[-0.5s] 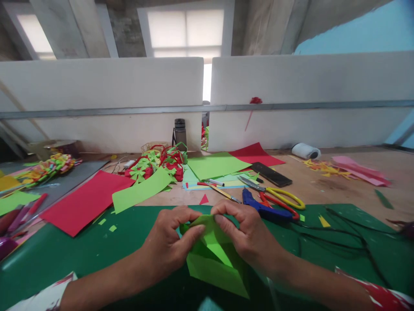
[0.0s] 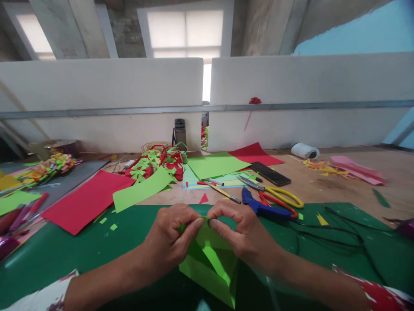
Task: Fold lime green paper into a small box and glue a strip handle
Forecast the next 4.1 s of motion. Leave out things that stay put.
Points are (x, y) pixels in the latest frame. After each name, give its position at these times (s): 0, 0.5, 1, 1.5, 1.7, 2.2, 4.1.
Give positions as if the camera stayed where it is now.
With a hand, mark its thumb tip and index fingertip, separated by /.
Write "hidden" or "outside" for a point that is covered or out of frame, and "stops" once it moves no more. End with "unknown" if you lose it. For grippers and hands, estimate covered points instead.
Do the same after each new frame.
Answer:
lime green folded paper box: (210, 259) (204, 243) (205, 250) (196, 254) (194, 255) (193, 249) (188, 249)
blue hot glue gun: (259, 207) (259, 207) (259, 207) (259, 207) (259, 207) (254, 205) (221, 223)
left hand: (201, 220)/(197, 237) (182, 187)/(193, 184) (185, 215)/(195, 217) (184, 217)/(185, 225) (183, 214)/(186, 226) (181, 207)/(190, 216) (182, 209)/(180, 213)
right hand: (209, 221)/(210, 229) (214, 207)/(218, 213) (212, 210)/(212, 214) (210, 217)/(213, 222) (208, 219)/(212, 226) (262, 209)/(257, 199) (214, 241)/(207, 219)

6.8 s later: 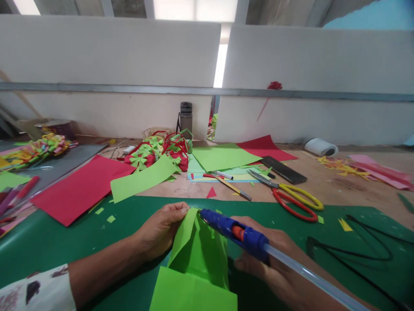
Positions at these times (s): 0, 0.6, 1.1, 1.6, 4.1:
lime green folded paper box: (197, 263) (198, 265) (203, 265) (204, 267) (210, 256)
blue hot glue gun: (239, 235) (245, 224) (249, 200) (257, 203) (278, 244)
left hand: (192, 210)/(187, 218) (193, 213)/(188, 221) (193, 210)/(190, 220) (196, 228)/(195, 215) (195, 208)/(195, 230)
right hand: (239, 254)/(225, 233) (241, 241)/(232, 216) (231, 221)/(231, 215) (235, 221)/(233, 219) (249, 255)/(240, 230)

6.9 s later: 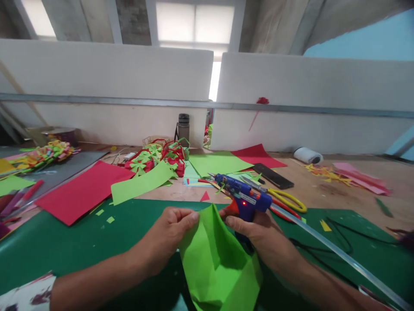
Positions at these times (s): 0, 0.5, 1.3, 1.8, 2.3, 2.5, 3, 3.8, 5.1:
lime green folded paper box: (219, 261) (224, 258) (227, 267) (219, 264) (209, 262) (208, 262) (209, 256) (212, 265) (201, 258)
blue hot glue gun: (246, 197) (246, 200) (247, 198) (245, 190) (240, 192) (238, 194) (243, 195) (239, 195) (228, 208)
left hand: (206, 212)/(207, 232) (207, 210)/(209, 227) (214, 214)/(218, 231) (213, 213)/(209, 232) (210, 211)/(210, 228) (209, 211)/(208, 228) (204, 205)/(204, 219) (211, 215)/(209, 230) (192, 231)/(194, 238)
right hand: (225, 214)/(223, 210) (227, 223)/(230, 215) (228, 218)/(228, 220) (224, 204)/(222, 198) (218, 210)/(216, 206) (218, 214)/(220, 215) (222, 215)/(224, 208) (219, 211)/(218, 210) (215, 211)/(214, 217)

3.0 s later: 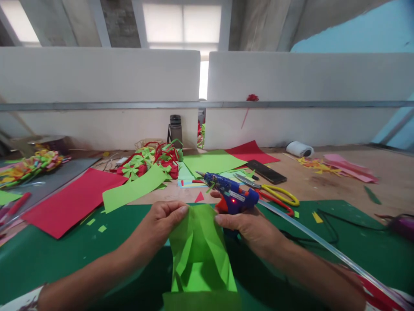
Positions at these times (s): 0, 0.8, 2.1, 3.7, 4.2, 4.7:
lime green folded paper box: (201, 259) (202, 269) (194, 261) (201, 250) stops
blue hot glue gun: (233, 194) (229, 194) (221, 208) (214, 198) (223, 202) (222, 203)
left hand: (194, 207)/(195, 221) (200, 217)/(200, 233) (185, 234)/(188, 241) unknown
right hand: (213, 216)/(215, 208) (209, 212)/(209, 211) (208, 212)/(207, 217) (201, 202)/(199, 206) (207, 207)/(205, 214) (208, 209)/(202, 212)

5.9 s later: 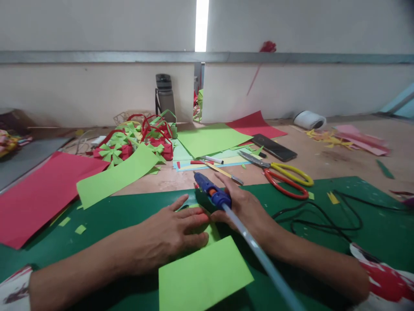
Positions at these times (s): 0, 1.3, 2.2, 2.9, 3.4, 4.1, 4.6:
lime green folded paper box: (204, 261) (206, 257) (205, 256) (201, 253) (200, 247) (206, 254) (216, 277)
blue hot glue gun: (213, 192) (212, 201) (211, 200) (210, 201) (259, 169) (301, 176) (303, 180)
left hand: (197, 246)/(211, 244) (198, 245)/(201, 231) (191, 240)/(191, 226) (165, 210)/(163, 204) (181, 228)/(185, 207) (179, 222)/(182, 207) (183, 226)/(193, 208)
right hand: (217, 212)/(214, 170) (228, 216)/(216, 173) (228, 216)/(216, 172) (226, 215)/(216, 172) (268, 177)/(263, 144) (308, 179)/(300, 165) (220, 211)/(205, 192)

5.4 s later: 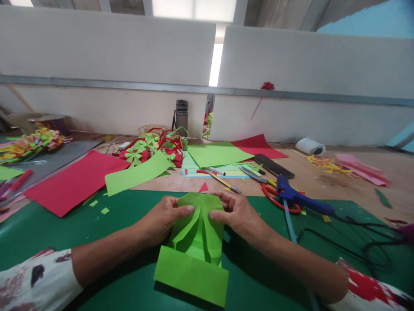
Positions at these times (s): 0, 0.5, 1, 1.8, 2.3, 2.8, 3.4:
lime green folded paper box: (195, 247) (199, 240) (202, 241) (209, 215) (208, 212) (208, 211) (197, 207)
left hand: (197, 209)/(201, 211) (196, 212)/(201, 212) (199, 218)/(201, 218) (189, 201)/(192, 222) (195, 213)/(203, 200) (191, 200)/(198, 206) (184, 203)/(186, 202)
right hand: (209, 217)/(202, 199) (209, 219)/(201, 195) (206, 216)/(205, 218) (215, 199)/(209, 202) (217, 196)/(212, 200) (216, 194)/(210, 199) (211, 236)/(207, 220)

